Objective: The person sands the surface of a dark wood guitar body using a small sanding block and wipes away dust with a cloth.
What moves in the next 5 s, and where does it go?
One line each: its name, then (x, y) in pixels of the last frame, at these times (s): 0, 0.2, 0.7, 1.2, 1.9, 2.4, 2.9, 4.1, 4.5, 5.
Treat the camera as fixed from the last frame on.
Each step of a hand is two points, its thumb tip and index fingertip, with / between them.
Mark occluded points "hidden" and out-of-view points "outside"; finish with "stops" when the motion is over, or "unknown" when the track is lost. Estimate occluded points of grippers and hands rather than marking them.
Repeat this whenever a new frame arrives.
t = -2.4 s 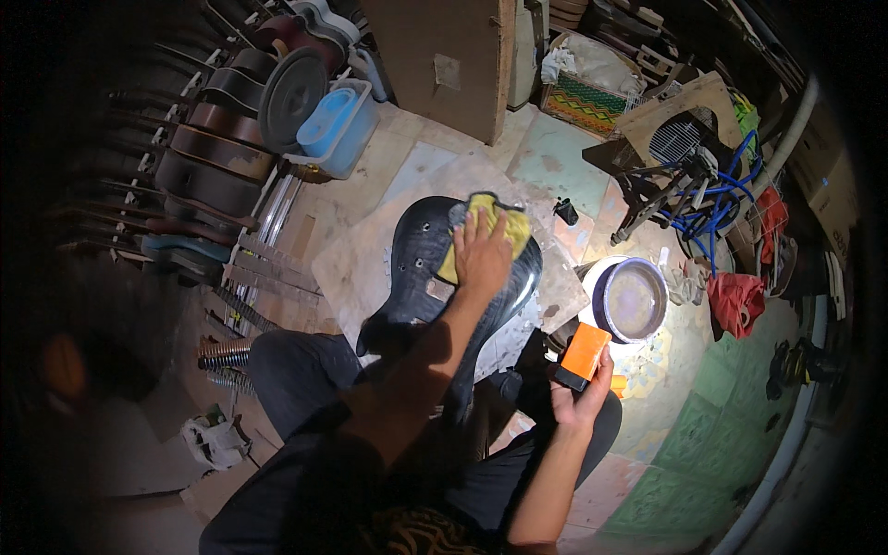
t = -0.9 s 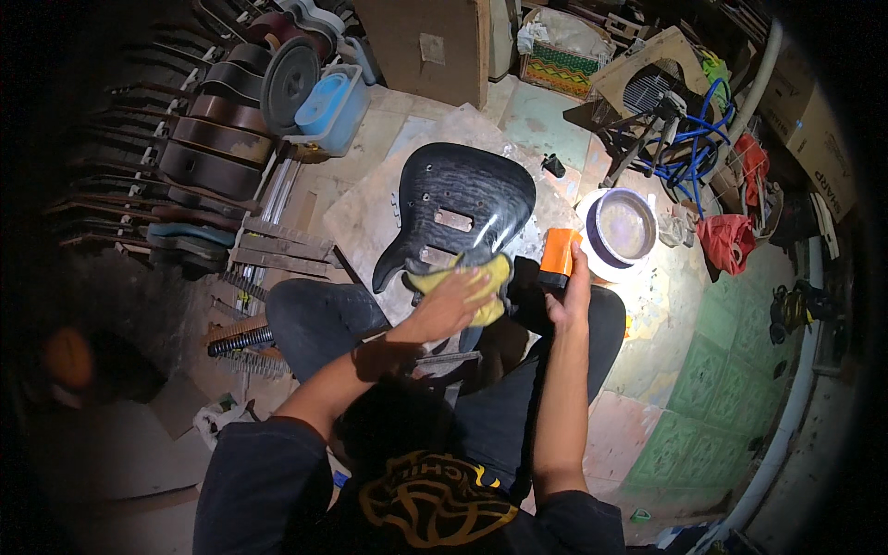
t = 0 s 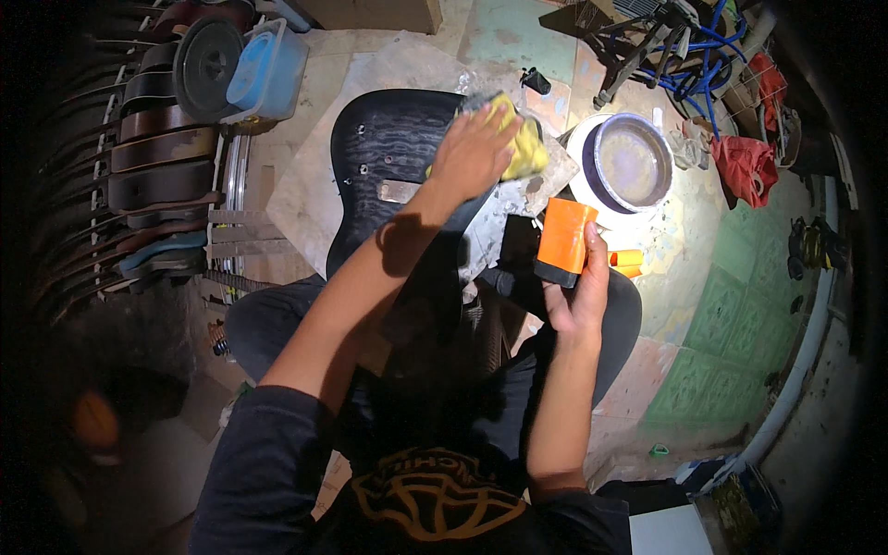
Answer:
yellow and grey cloth: (508, 139) (482, 97) (365, 129) (447, 207) (412, 286) (345, 227) (323, 219) (344, 243) stops
orange sanding block: (563, 240) (568, 239) (555, 234) (532, 232) (549, 230) (549, 231) (521, 244) (294, 206) (310, 198) (290, 190)
left hand: (510, 156)/(522, 122) (476, 104)/(472, 75) (362, 157)/(341, 133) (449, 236)/(444, 203) (400, 306)/(402, 276) (364, 260)/(350, 223) (339, 234)/(317, 216) (301, 190)/(295, 187) (310, 185)/(305, 189) (288, 183)/(286, 189)
right hand: (592, 225)/(573, 218) (600, 226)/(582, 218) (588, 214)/(567, 206) (558, 206)/(538, 198) (571, 204)/(551, 196) (573, 207)/(555, 197) (557, 209)/(518, 209) (543, 240)/(526, 248) (547, 256)/(536, 247) (355, 283)/(356, 252)

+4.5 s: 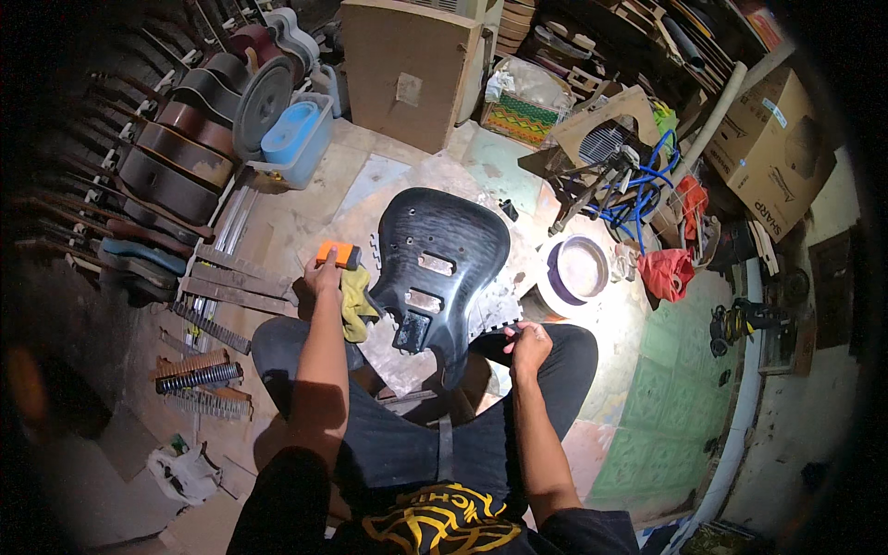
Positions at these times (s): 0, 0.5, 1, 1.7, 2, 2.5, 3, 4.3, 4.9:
yellow and grey cloth: (355, 301) (355, 301) (387, 332) (407, 234) (441, 225) (468, 312) (481, 234) (459, 318) (453, 320)
orange sanding block: (337, 255) (323, 241) (326, 255) stops
left hand: (335, 246)/(324, 250) (318, 237)/(309, 243) (324, 256)/(303, 261) (359, 295)/(354, 295) (362, 298)/(356, 299) (362, 293)/(356, 296) (366, 297)/(361, 296) (377, 260)/(415, 268) (438, 336)/(447, 297)
right hand: (524, 328)/(515, 322) (379, 328)/(386, 302) (401, 321)/(399, 311) (373, 237)/(385, 206) (419, 211)/(437, 190) (443, 320)/(468, 292) (446, 221)/(469, 202) (528, 307)/(478, 304) (524, 332)/(493, 332)

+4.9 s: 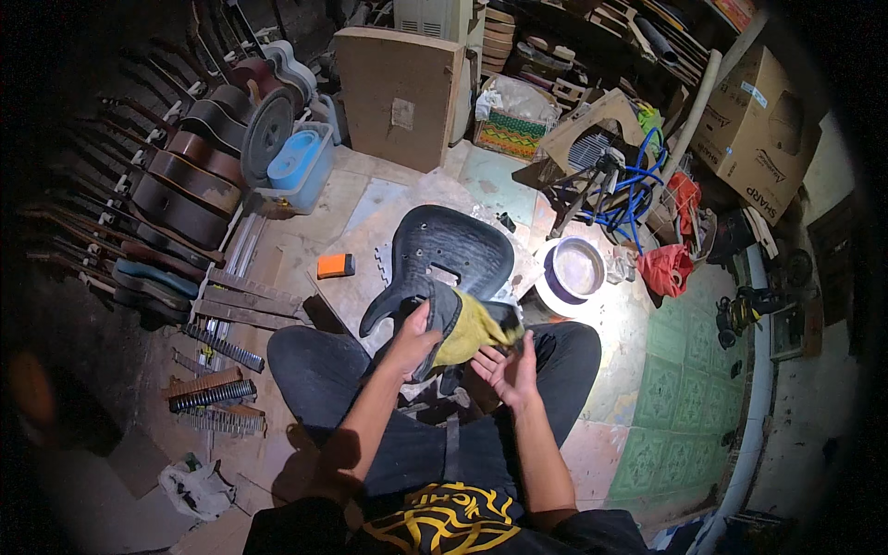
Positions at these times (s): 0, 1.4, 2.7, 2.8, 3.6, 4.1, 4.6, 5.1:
yellow and grey cloth: (458, 325) (458, 347) (509, 318) (537, 282) (419, 274) (443, 251) (424, 243) (473, 290)
left hand: (443, 336)/(450, 300) (389, 344)/(379, 313) (404, 323)/(391, 319) (377, 313)/(359, 319) (348, 343)/(368, 345) unknown
right hand: (525, 331)/(497, 335) (529, 349)/(539, 330) (519, 313)/(525, 305) (522, 295)/(539, 283) (394, 296)/(398, 265) (424, 270)/(435, 240) (409, 255)/(418, 223) (463, 305)/(481, 274)

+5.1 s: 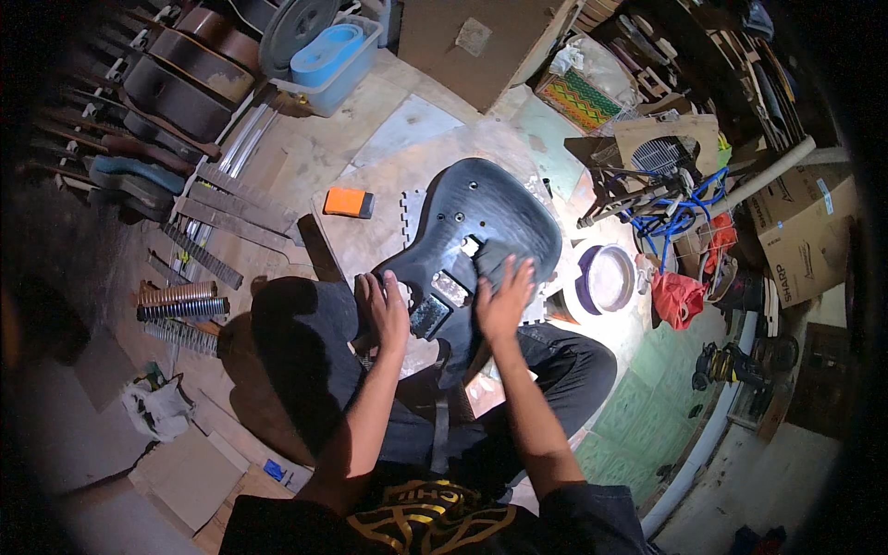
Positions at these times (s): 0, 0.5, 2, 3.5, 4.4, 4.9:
yellow and grey cloth: (499, 269) (437, 387) (576, 293) (600, 279) (591, 274) (588, 275)
left hand: (388, 272)/(367, 272) (379, 264)/(369, 264) (464, 371)/(471, 332) (472, 373)/(485, 353) (498, 330)/(502, 278) (480, 361)/(483, 308)
right hand: (482, 282)/(515, 255) (451, 392)/(451, 362) (576, 311)/(578, 292) (596, 292)/(598, 279) (587, 288)/(590, 275) (583, 291)/(587, 277)

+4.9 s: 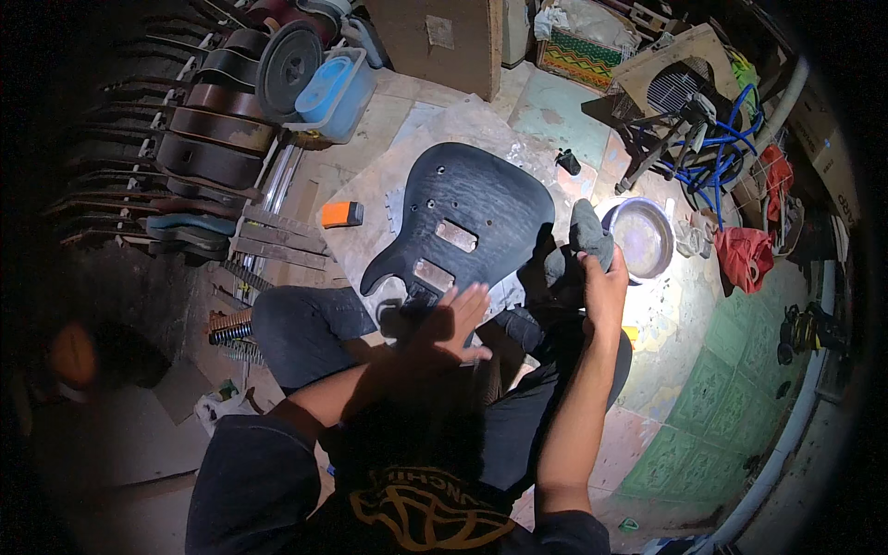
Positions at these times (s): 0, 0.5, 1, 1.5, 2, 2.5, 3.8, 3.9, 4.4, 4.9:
yellow and grey cloth: (588, 236) (597, 241) (599, 245) (605, 244) (601, 241) (600, 242) (599, 243) stops
left hand: (489, 349)/(486, 293) (495, 174)/(458, 143) (492, 176)/(452, 144) (520, 211)/(500, 166) (526, 283)/(524, 239) (504, 346)/(493, 294) (542, 212)/(537, 175) (542, 205)/(536, 168) (482, 340)/(491, 298) (495, 326)/(488, 276)
right hand: (584, 255)/(589, 238) (590, 262)/(600, 241) (592, 266)/(601, 246) (596, 265)/(606, 244) (594, 263)/(604, 243) (592, 260)/(601, 245) (592, 263)/(603, 244) (592, 260)/(603, 241) stops

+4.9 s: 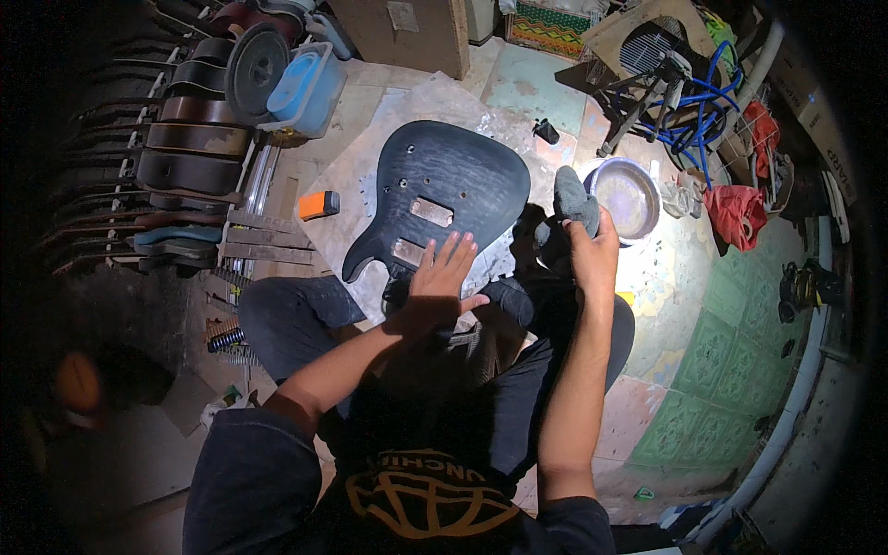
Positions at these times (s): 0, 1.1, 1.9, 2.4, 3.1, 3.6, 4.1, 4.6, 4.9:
yellow and grey cloth: (574, 203) (575, 204) (573, 206) (581, 214) (557, 204) (393, 154) (361, 195) stops
orange sanding block: (318, 205) (318, 205) (318, 205) (318, 205) (318, 205) (328, 201) (310, 175) (445, 310) (479, 305)
left hand: (483, 300)/(472, 249) (388, 234)/(355, 217) (437, 176)/(411, 148) (536, 233)/(536, 192) (410, 216)/(388, 191) (337, 205)/(330, 193) (330, 193)/(322, 168) (438, 328)/(471, 276) (469, 297)/(477, 275)
right hand: (569, 223)/(578, 205) (571, 224)/(578, 204) (568, 227)/(581, 205) (576, 233)/(588, 209) (551, 223)/(564, 200) (393, 197)/(402, 157) (388, 197)/(395, 193) (489, 295)/(460, 290) (501, 301)/(486, 277)

